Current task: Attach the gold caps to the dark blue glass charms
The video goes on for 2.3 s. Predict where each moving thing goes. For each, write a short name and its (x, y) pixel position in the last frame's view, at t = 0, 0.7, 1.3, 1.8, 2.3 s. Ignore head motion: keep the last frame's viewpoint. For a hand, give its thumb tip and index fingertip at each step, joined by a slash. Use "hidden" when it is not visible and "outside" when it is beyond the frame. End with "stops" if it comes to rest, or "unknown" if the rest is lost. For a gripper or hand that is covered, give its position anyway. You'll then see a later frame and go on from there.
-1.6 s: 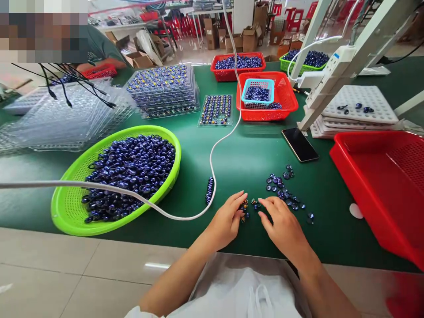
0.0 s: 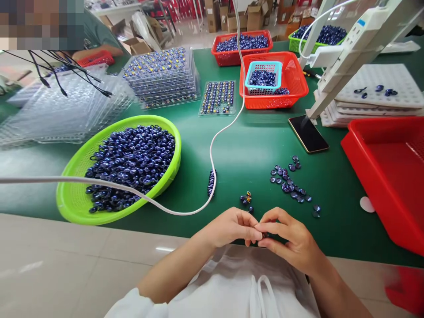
dark blue charm with gold cap: (264, 235) (259, 234) (258, 230) (253, 224) (264, 219)
small dark blue glass piece: hidden hidden (212, 192) (251, 217) (259, 213)
left hand: (265, 239)/(262, 236) (259, 236)/(257, 236) (216, 196)/(217, 198) (254, 205)/(254, 207) (262, 218)/(262, 209)
right hand: (264, 238)/(257, 231) (268, 235)/(262, 237) (264, 227)/(261, 230) (260, 232)/(253, 230) (269, 219)/(267, 221)

